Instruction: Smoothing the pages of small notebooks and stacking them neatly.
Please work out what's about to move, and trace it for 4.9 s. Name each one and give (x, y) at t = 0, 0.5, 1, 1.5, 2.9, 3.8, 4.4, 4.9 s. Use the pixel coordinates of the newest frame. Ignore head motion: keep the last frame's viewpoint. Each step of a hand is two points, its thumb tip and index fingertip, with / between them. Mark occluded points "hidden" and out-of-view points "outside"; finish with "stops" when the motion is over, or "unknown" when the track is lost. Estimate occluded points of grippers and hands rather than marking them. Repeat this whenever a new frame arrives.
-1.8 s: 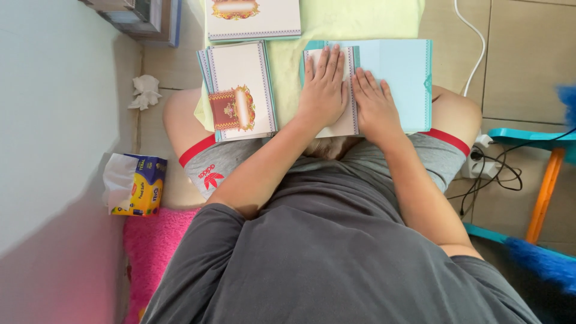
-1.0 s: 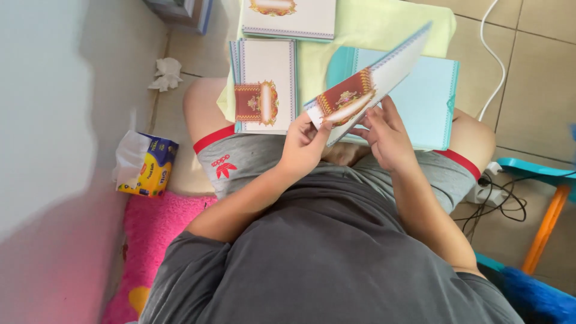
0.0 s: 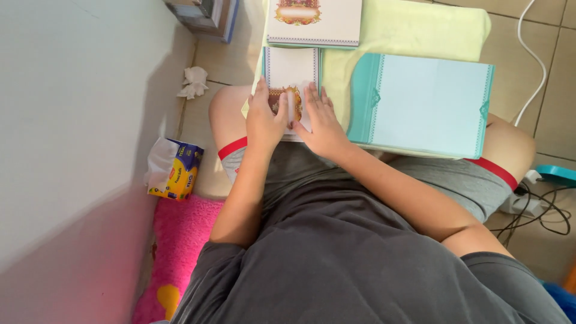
folded white and teal card with gold ornament: (292, 90) (301, 98) stops
folded white and teal card with gold ornament: (423, 103) (423, 103) (427, 106) (434, 103) (401, 107) stops
left hand: (284, 96)/(263, 79) (371, 120)/(384, 103) (433, 121)/(439, 99) (442, 110)/(441, 106) (421, 102)/(434, 76) (419, 95)/(425, 67) stops
right hand: (293, 123)/(307, 88) (399, 123)/(399, 104) (470, 136)/(481, 127) (437, 142)/(448, 112) (417, 134)/(427, 106) (430, 96)/(437, 70) (430, 88)/(433, 65) (430, 117)/(426, 92)

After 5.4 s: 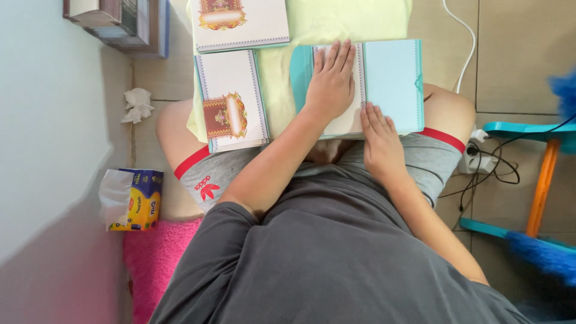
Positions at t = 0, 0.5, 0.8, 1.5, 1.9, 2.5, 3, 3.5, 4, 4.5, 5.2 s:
folded white and teal card with gold ornament: (336, 91) (343, 91) (350, 101) (339, 101) (333, 101) (330, 97) (332, 94) (331, 94) (331, 94) (337, 95) (337, 93)
left hand: (351, 75)/(350, 46) (356, 83)/(379, 60) (373, 93)/(378, 84) (345, 92)/(347, 78) (352, 96)/(354, 69) (347, 93)/(344, 65) (346, 89)/(340, 59) (344, 87)/(336, 58) (337, 85)/(334, 59) (342, 89)/(346, 83) (352, 96)/(359, 83)
right hand: (366, 139)/(363, 109) (369, 125)/(370, 107) (401, 112)/(412, 93) (368, 122)/(371, 100) (366, 131)/(357, 101) (354, 136)/(355, 106) (360, 79)/(345, 54) (366, 125)/(355, 99) (365, 116)/(353, 89) (373, 119)/(374, 77) (365, 117)/(358, 121)

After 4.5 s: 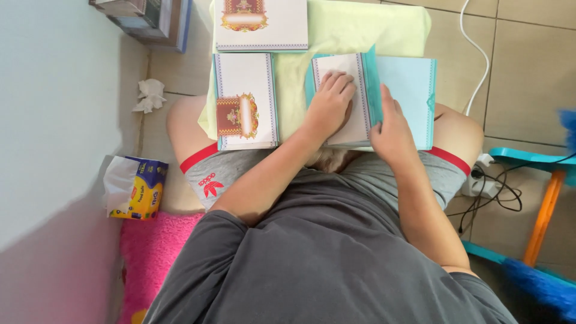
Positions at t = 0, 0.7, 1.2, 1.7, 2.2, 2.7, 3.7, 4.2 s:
folded white and teal card with gold ornament: (346, 99) (347, 97) (346, 99) (343, 102) (344, 101) (345, 102) (260, 88) (253, 97)
left hand: (351, 94)/(355, 88) (360, 101)/(369, 89) (357, 98)/(363, 86) (354, 94)/(353, 65) (352, 91)/(352, 63) (359, 113)/(362, 86) (237, 125)/(208, 99) (243, 118)/(225, 100)
right hand: (379, 126)/(383, 84) (372, 123)/(365, 126) (368, 115)/(368, 92) (368, 136)/(368, 110) (368, 99)/(366, 73) (377, 110)/(368, 87) (289, 107)/(289, 79) (270, 119)/(276, 92)

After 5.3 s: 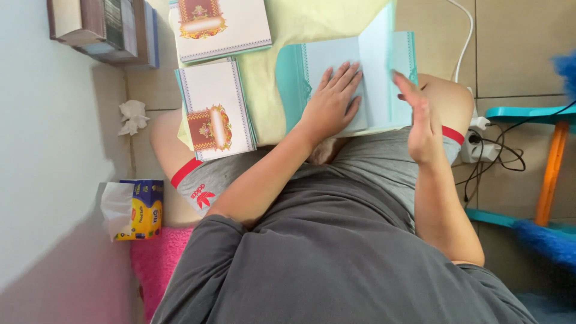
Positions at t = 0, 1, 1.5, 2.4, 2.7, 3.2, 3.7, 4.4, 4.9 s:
folded white and teal card with gold ornament: (356, 83) (319, 91) (318, 91) (315, 89) (317, 91) (314, 91) (317, 89) (320, 89) (324, 91)
left hand: (358, 98)/(359, 71) (344, 70)/(341, 42) (341, 67)/(333, 36) (331, 66)/(323, 37) (333, 67)/(324, 37) (331, 65)/(321, 37) (334, 67)/(322, 35) (352, 93)/(359, 80) (296, 85)/(283, 59)
right hand: (421, 101)/(396, 80) (351, 80)/(349, 55) (351, 77)/(345, 51) (346, 81)/(352, 51) (345, 108)/(348, 78) (343, 107)/(347, 76) (341, 73)/(345, 43) (360, 117)/(356, 109) (350, 103)/(353, 97)

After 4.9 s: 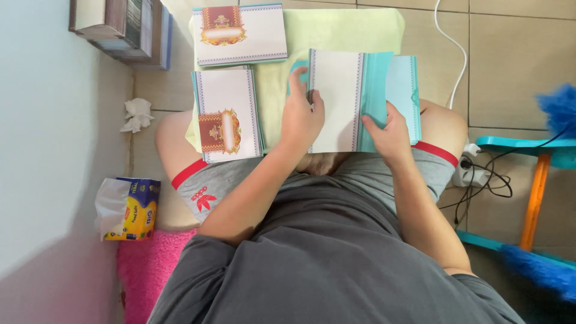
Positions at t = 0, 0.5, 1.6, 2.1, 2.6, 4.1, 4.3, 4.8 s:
folded white and teal card with gold ornament: (344, 102) (318, 107) (318, 108) (320, 107) (327, 107) (320, 105) stops
left hand: (313, 95)/(304, 70) (324, 92)/(329, 57) (333, 102)/(329, 73) (326, 95)/(328, 81) (338, 102)/(348, 94) (327, 91)/(323, 62) stops
right hand: (364, 116)/(368, 111) (349, 139)/(338, 123) (352, 111)/(338, 83) (340, 135)/(344, 105) (367, 119)/(359, 96) (348, 104)/(337, 78) (341, 88)/(330, 61) (346, 96)/(338, 70)

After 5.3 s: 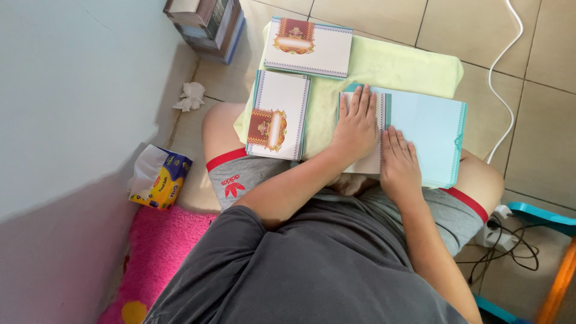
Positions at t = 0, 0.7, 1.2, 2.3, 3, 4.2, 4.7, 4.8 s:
folded white and teal card with gold ornament: (364, 133) (364, 133) (363, 130) (364, 131) (369, 136) (281, 116) stops
left hand: (372, 122)/(373, 96) (374, 121)/(374, 95) (374, 119)/(374, 91) (378, 119)/(392, 96) (358, 170)/(380, 151) (270, 128)/(257, 104) (402, 147)/(417, 131) (402, 146)/(416, 129)
right hand: (384, 157)/(384, 133) (387, 159)/(385, 133) (388, 119)/(383, 95) (388, 167)/(386, 142) (437, 124)/(424, 115) (298, 147)/(300, 121) (457, 164)/(463, 154) (455, 171)/(466, 162)

